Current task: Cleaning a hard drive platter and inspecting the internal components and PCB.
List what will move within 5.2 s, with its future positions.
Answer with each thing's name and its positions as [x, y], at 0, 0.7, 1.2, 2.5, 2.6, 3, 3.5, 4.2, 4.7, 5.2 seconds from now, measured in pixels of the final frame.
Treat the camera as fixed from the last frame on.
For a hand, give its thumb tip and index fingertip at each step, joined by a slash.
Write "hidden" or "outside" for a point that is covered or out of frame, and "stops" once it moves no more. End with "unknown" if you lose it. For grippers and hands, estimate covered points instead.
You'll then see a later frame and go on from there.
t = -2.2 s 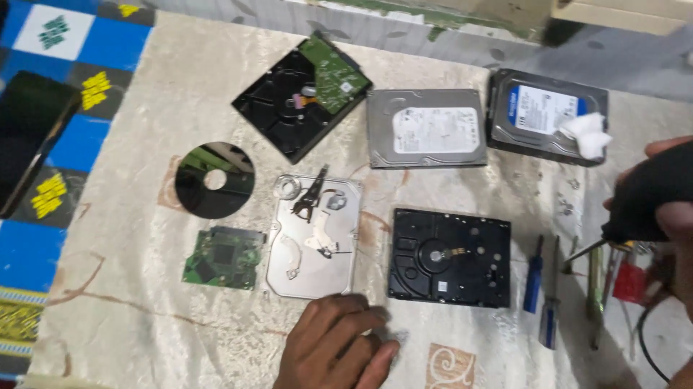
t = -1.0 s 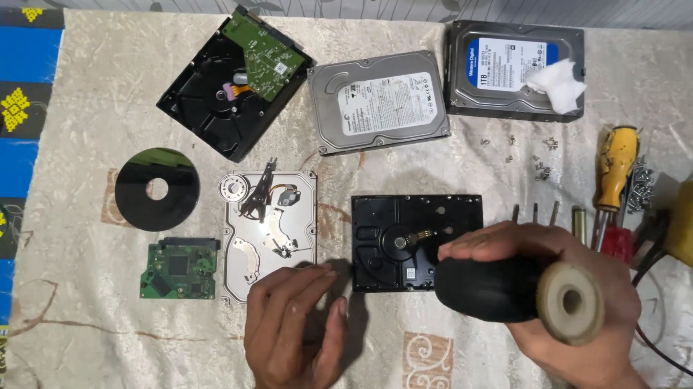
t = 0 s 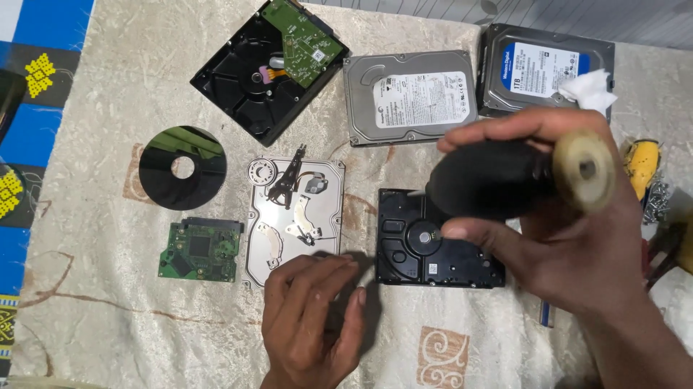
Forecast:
black rubber air blower: [504, 179] [617, 224] hidden [650, 178] [692, 199] [652, 307] [670, 259] [617, 273] [563, 301] [553, 308]
loose green circuit board: [201, 250] [201, 250] [205, 253] [319, 237] [377, 228] [436, 217] [442, 228] [426, 234] stops
left hand: [358, 289]/[354, 271] [370, 295]/[366, 279] [223, 307]/[194, 220] [283, 221]/[383, 185] [344, 193]/[439, 195] [421, 181]/[491, 197] [444, 218]/[479, 188] [402, 181]/[469, 168] [415, 185]/[473, 179] [411, 186]/[474, 182]
right hand: [446, 236]/[495, 140] [540, 255]/[596, 190] unknown

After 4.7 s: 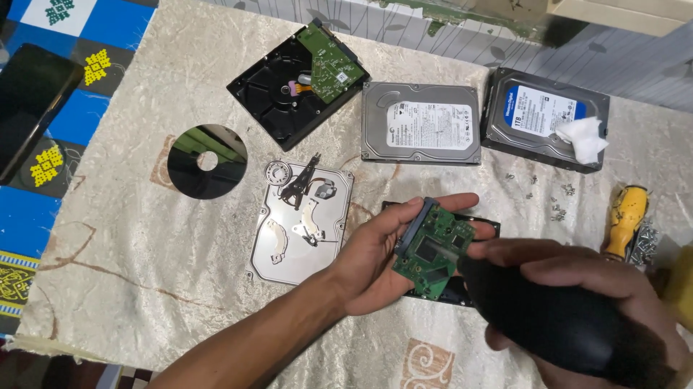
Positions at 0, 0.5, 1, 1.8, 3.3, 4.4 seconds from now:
black rubber air blower: [550, 319] [540, 321] [572, 305] [539, 350] [533, 346] [486, 339]
loose green circuit board: [432, 250] [429, 250] [432, 255] [422, 238] [418, 219] [413, 222]
left hand: [423, 203]/[476, 204] [419, 203]/[477, 206] [424, 211]/[483, 218] [408, 189]/[464, 193] [437, 222]/[435, 191] [454, 269]/[416, 160]
right hand: [510, 344]/[535, 264] [601, 345]/[516, 297] [546, 307]/[540, 262] outside/[518, 327] [557, 379]/[514, 312] [501, 385]/[489, 306]

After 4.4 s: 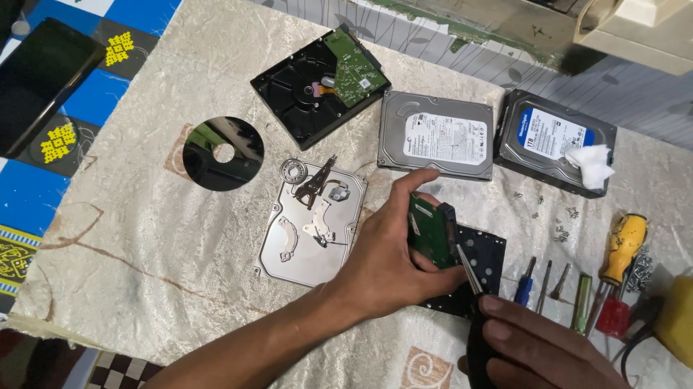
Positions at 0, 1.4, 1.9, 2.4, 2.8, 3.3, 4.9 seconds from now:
black rubber air blower: [489, 351] [464, 360] [467, 361] [472, 364] [467, 354] [505, 363] [441, 345]
loose green circuit board: [432, 230] [428, 233] [428, 234] [433, 239] [435, 245] [432, 237] [437, 225]
left hand: [467, 279]/[437, 171] [458, 282]/[436, 164] [460, 282]/[435, 164] [459, 289]/[440, 166] [459, 292]/[447, 170] [461, 286]/[426, 156] [448, 263]/[434, 173]
right hand: outside/[494, 319] [488, 379]/[468, 327] unknown

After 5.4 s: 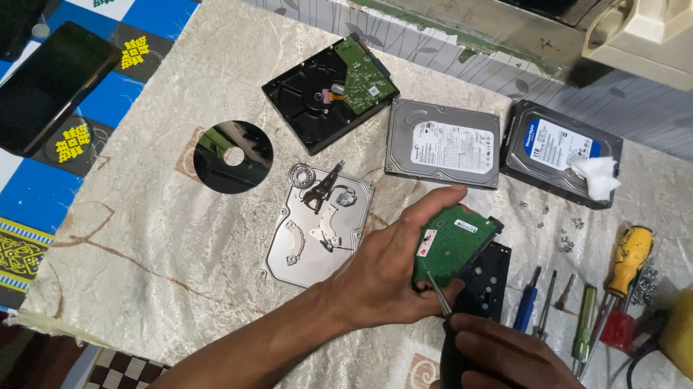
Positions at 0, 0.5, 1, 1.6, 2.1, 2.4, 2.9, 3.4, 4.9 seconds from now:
black rubber air blower: [459, 357] [464, 355] [458, 353] [500, 354] [570, 354] [535, 365] outside outside outside
loose green circuit board: [455, 244] [455, 246] [458, 246] [474, 264] [450, 247] [441, 242] [442, 239] [446, 250] [453, 235]
left hand: [462, 283]/[451, 195] [456, 281]/[453, 204] [452, 273]/[446, 200] [460, 288]/[481, 218] [462, 292]/[454, 200] [422, 219]/[486, 261] [437, 235]/[479, 235] [456, 256]/[449, 245] [435, 233]/[444, 243]
right hand: [481, 385]/[460, 331] [485, 386]/[470, 328] outside/[458, 341] [478, 385]/[494, 333] outside/[588, 342] outside/[530, 356] outside outside [671, 236]/outside

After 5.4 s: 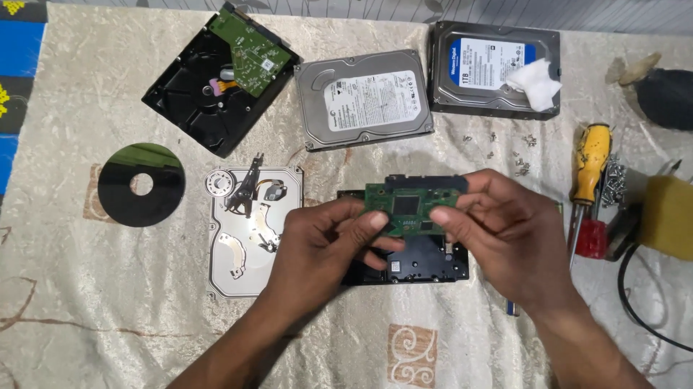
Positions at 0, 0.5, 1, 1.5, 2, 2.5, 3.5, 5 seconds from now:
loose green circuit board: [414, 206] [454, 183] [473, 172] [469, 180] [434, 210] [427, 214] [450, 219] [480, 182]
left hand: [383, 218]/[394, 222] [356, 209]/[394, 165] [304, 195]/[379, 167] [355, 211]/[354, 161] [414, 262]/[387, 170] [402, 251]/[397, 185] [411, 256]/[398, 178] [373, 207]/[361, 163]
right hand: [436, 216]/[449, 195] [482, 198]/[502, 189] [500, 181]/[515, 176] [498, 190]/[510, 149] [462, 216]/[463, 178] [453, 215]/[458, 176] [479, 196]/[473, 184] [514, 180]/[516, 164]

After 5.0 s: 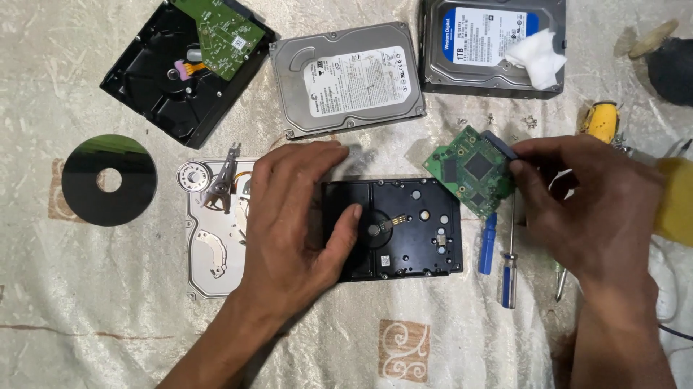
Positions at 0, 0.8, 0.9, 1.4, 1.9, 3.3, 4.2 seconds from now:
loose green circuit board: [476, 169] [431, 210] [433, 208] [432, 197] [452, 188] [440, 220] [438, 180]
left hand: [357, 202]/[343, 154] [432, 271]/[395, 170] [433, 267]/[391, 166] [420, 250]/[393, 153] [430, 252]/[416, 141] [423, 222]/[429, 206] [416, 220]/[409, 200]
right hand: [512, 166]/[515, 148] [474, 214]/[487, 197] [476, 213]/[489, 198] [461, 218]/[474, 165] [483, 194]/[491, 152] [464, 202]/[447, 181] [470, 190]/[473, 197]

